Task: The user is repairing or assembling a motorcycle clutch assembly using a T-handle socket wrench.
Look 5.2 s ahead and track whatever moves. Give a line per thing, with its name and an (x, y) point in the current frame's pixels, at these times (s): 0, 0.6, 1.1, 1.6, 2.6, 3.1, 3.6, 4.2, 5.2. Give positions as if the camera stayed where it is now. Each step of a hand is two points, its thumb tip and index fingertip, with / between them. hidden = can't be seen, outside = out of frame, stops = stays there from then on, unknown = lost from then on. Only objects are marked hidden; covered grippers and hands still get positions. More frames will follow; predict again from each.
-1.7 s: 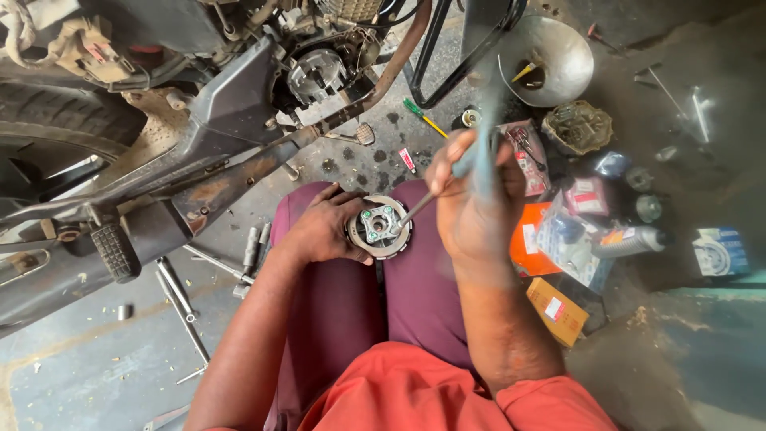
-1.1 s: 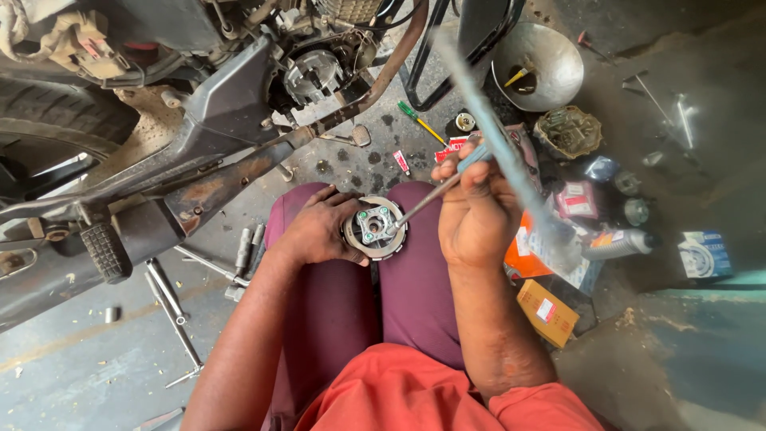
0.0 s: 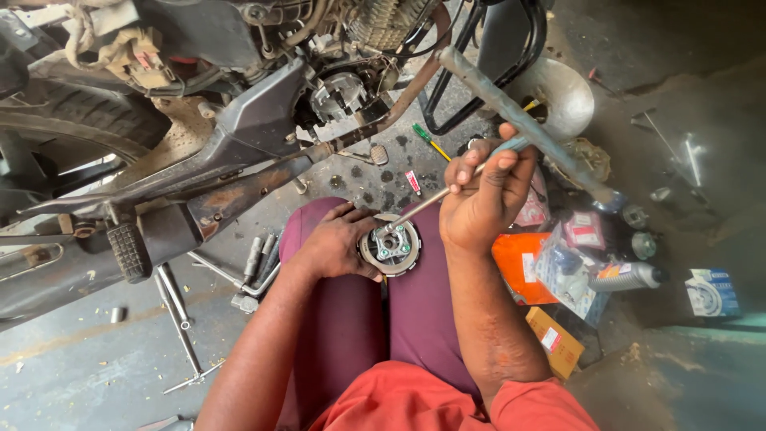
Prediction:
blue T-handle socket wrench: (500, 152) (456, 146) (447, 151) (432, 151) (461, 159) (530, 181) (532, 179) (501, 160) (491, 158)
right hand: (508, 159)/(504, 130) (434, 146)/(466, 126) (434, 165)/(442, 139) (444, 144)/(438, 129) (509, 155)/(456, 137) (592, 171)/(512, 199) (587, 168)/(512, 196) (558, 136)/(526, 128) (468, 156)/(454, 130)

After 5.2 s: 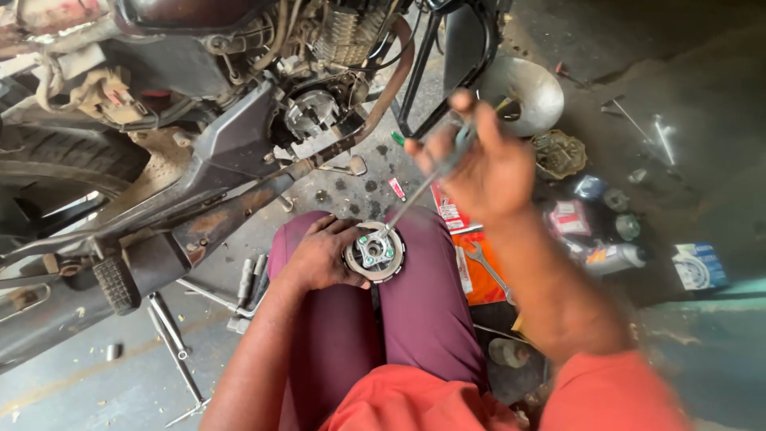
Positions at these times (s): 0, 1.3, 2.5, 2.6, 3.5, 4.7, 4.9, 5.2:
blue T-handle socket wrench: (450, 160) (445, 167) (448, 166) (461, 166) (415, 167) (407, 169) (434, 193) (483, 218)
right hand: (428, 161)/(411, 138) (432, 140)/(406, 122) (397, 217)/(380, 186) (397, 196)/(375, 168) (386, 206)/(365, 183) (426, 208)/(399, 206) (483, 169)/(426, 158) (603, 150)/(460, 200)

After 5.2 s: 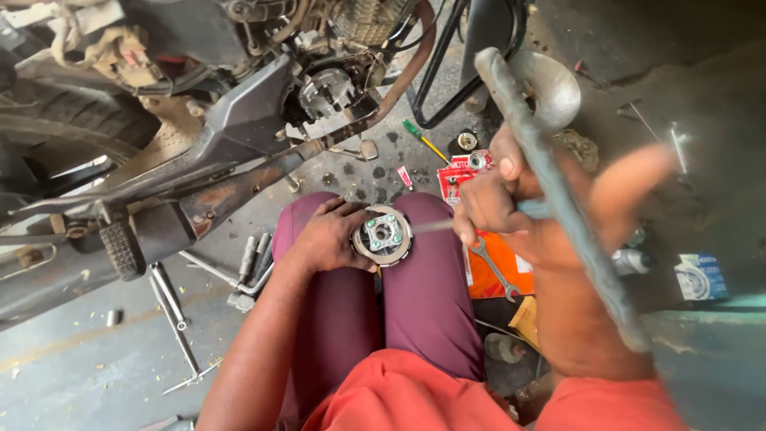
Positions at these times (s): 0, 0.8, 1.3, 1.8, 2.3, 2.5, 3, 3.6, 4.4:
blue T-handle socket wrench: (533, 208) (461, 213) (435, 201) (381, 209) (416, 248) (417, 199) (434, 211) (534, 217) (487, 216)
right hand: (670, 148)/(511, 188) (469, 188)/(438, 157) (388, 260)/(372, 248) (380, 250)/(373, 245) (430, 236)/(413, 234) (416, 245)/(394, 245) (444, 218)/(428, 221) (552, 198)/(553, 182) (512, 189)/(507, 171)

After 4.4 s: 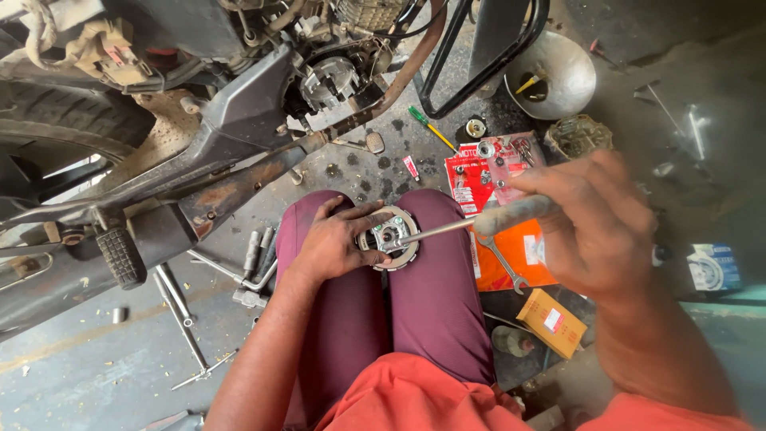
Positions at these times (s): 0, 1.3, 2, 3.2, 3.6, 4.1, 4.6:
blue T-handle socket wrench: (500, 218) (430, 175) (435, 185) (542, 174) (504, 167) (460, 157) (432, 148)
left hand: (386, 266)/(388, 215) (386, 263)/(389, 210) (386, 259)/(389, 210) (374, 259)/(366, 221) (375, 259)/(367, 220) (384, 258)/(376, 212) (384, 254)/(377, 212)
right hand: (529, 187)/(524, 169) (450, 175)/(435, 155) (452, 178)/(439, 179) (577, 184)/(521, 171) (533, 180)/(486, 166) (441, 180)/(437, 146) (446, 136)/(422, 122)

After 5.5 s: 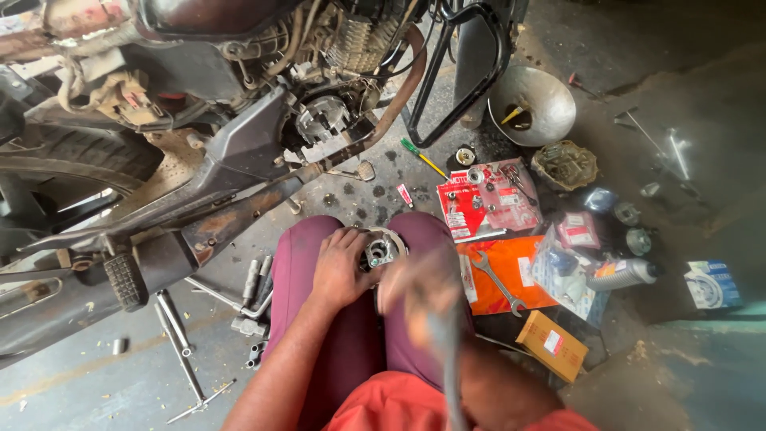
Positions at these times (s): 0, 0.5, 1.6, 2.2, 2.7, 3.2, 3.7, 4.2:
blue T-handle socket wrench: (440, 329) (516, 232) (462, 160) (463, 176) (469, 188) (479, 170) (464, 167) (435, 160)
left hand: (382, 273)/(370, 239) (386, 271)/(377, 235) (385, 273)/(378, 240) (387, 276)/(379, 238) (377, 280)/(373, 225) (378, 278)/(372, 227) (376, 282)/(372, 223) (376, 281)/(370, 220)
right hand: (448, 285)/(402, 285) (575, 259)/(507, 244) (444, 171)/(433, 152) (484, 181)/(454, 147) (483, 169)/(463, 148) (502, 182)/(489, 152) (462, 181)/(462, 155) (445, 153)/(423, 138)

